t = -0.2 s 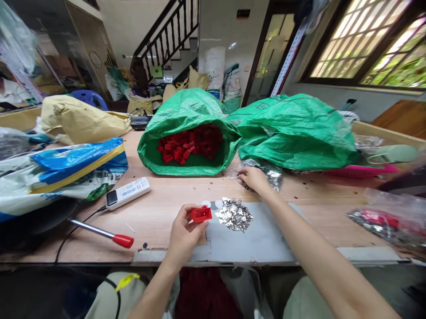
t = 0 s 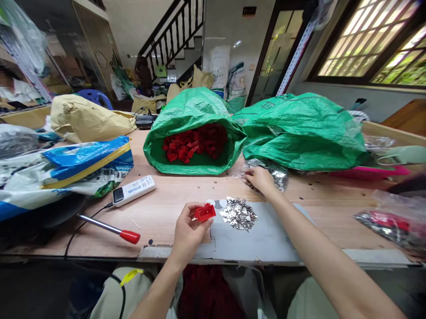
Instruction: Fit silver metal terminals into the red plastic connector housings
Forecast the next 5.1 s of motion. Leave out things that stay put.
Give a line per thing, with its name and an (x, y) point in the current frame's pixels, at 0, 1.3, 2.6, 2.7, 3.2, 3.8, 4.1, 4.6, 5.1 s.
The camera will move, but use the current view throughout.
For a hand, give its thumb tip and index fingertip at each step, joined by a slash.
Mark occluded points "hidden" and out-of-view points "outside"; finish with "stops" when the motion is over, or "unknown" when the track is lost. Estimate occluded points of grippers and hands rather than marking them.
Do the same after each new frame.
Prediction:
red plastic connector housing: (205, 213) (201, 229) (207, 219) (207, 219) (205, 215) (209, 222) (207, 226) (220, 235) (218, 228)
small yellow-handled metal tool: hidden (226, 205) (227, 208) (226, 207) (223, 203) (226, 213) (228, 219) (254, 197) (249, 193)
left hand: (212, 216)/(203, 207) (209, 216)/(208, 220) (209, 221)/(210, 212) (209, 221)/(210, 212) (209, 220)/(206, 211) (210, 225)/(210, 220) (213, 233)/(205, 220) (222, 242)/(226, 230) (222, 234)/(222, 222)
right hand: (243, 173)/(246, 175) (212, 209)/(215, 210) (208, 208)/(217, 217) (209, 208)/(217, 216) (214, 208)/(214, 215) (212, 216)/(210, 219) (215, 224)/(211, 224) (248, 198)/(245, 200) (246, 200)/(246, 202)

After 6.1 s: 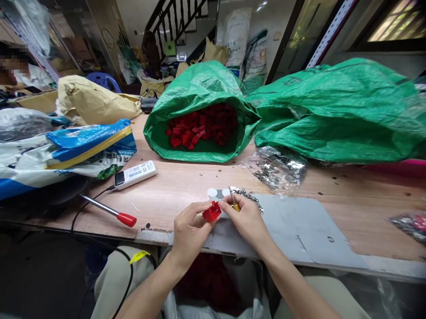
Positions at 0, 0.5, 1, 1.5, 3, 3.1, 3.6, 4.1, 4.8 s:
red plastic connector housing: (212, 212) (218, 221) (221, 229) stops
small yellow-handled metal tool: (234, 200) (235, 205) (235, 232) stops
left hand: (215, 215)/(214, 206) (222, 228)/(221, 215) (222, 236)/(228, 222) stops
right hand: (220, 201)/(222, 207) (227, 213)/(229, 209) (239, 232)/(235, 236) (240, 232)/(236, 241) (239, 233)/(231, 236) (240, 233)/(231, 236) (239, 233)/(234, 239) stops

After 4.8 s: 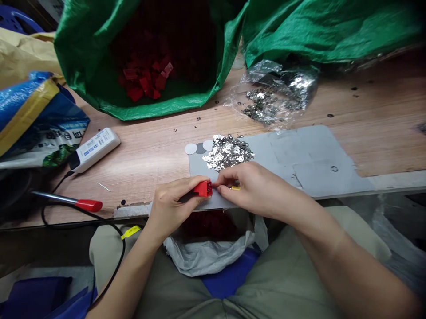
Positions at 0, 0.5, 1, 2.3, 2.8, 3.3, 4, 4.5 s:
red plastic connector housing: (204, 188) (202, 185) (173, 178) hidden hidden hidden hidden hidden
red plastic connector housing: hidden hidden hidden hidden (143, 133) (178, 162) (181, 166) (181, 166)
small yellow-handled metal tool: (221, 186) (217, 185) (186, 185) (150, 81) hidden hidden hidden hidden
left hand: (206, 194)/(211, 179) (204, 191)/(199, 174) (164, 165)/(181, 178) unknown
right hand: (223, 188)/(219, 195) (219, 186)/(214, 188) (194, 188)/(170, 170) (146, 91)/(152, 90) (146, 134)/(162, 139) (233, 123)/(236, 131) (258, 92)/(262, 94) (236, 97)/(240, 94)

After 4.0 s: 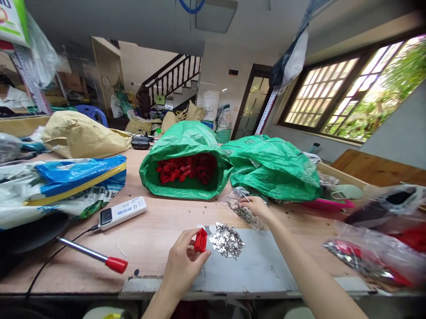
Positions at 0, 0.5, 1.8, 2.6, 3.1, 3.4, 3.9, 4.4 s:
red plastic connector housing: (200, 240) (200, 240) (201, 244) (198, 242) (196, 242) (197, 241) (191, 239) (188, 240)
small yellow-handled metal tool: hidden hidden (217, 239) (214, 234) (213, 235) (215, 240) (235, 228) (240, 266)
left hand: (208, 249)/(204, 230) (207, 247)/(199, 234) (205, 250)/(204, 235) (202, 247)/(200, 234) (201, 246)/(199, 233) (201, 246)/(199, 234) (196, 243)/(192, 235) (198, 243)/(191, 237)
right hand: (238, 202)/(240, 203) (226, 200)/(228, 199) (210, 237)/(205, 229) (204, 232)/(207, 239) (203, 232)/(206, 239) (205, 236)/(207, 242) (222, 230)/(226, 240) (239, 274)/(239, 286)

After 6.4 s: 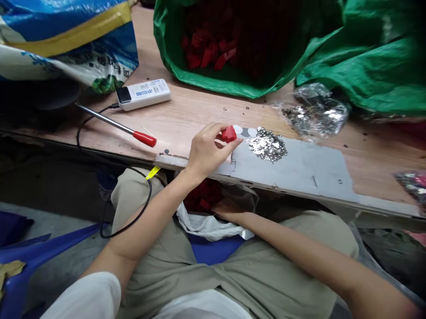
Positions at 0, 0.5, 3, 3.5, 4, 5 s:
red plastic connector housing: (228, 134) (222, 131) (202, 141) (237, 130) (250, 119) (270, 131)
small yellow-handled metal tool: hidden (234, 219) (262, 126) (286, 125) (307, 125) (306, 135)
left hand: (240, 141)/(234, 135) (231, 136)/(229, 131) (225, 130)/(222, 138) (270, 130)/(249, 133) (277, 113)/(263, 121) (275, 145)/(277, 125)
right hand: (210, 216)/(209, 213) (231, 221)/(225, 225) (235, 119)/(227, 137) unknown

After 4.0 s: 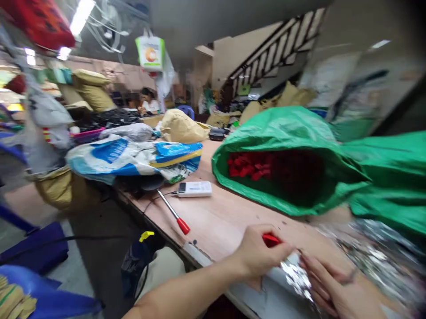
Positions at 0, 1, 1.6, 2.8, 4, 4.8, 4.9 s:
red plastic connector housing: (271, 239) (291, 263) (289, 263) (289, 279) (277, 263) (289, 278) (289, 278)
small yellow-handled metal tool: (351, 277) (350, 293) (337, 279) (341, 313) (378, 288) (341, 293) (341, 292)
left hand: (299, 245)/(286, 247) (304, 286)/(297, 260) (297, 280)/(297, 260) (296, 304)/(286, 268) (290, 281)/(280, 258) (301, 300)/(297, 271) (301, 301)/(298, 272)
right hand: (298, 248)/(297, 258) (303, 264)/(304, 276) (305, 263)/(300, 275) (310, 293)/(310, 313) (330, 272)/(337, 280) (294, 272)/(299, 271) (293, 271)/(300, 271)

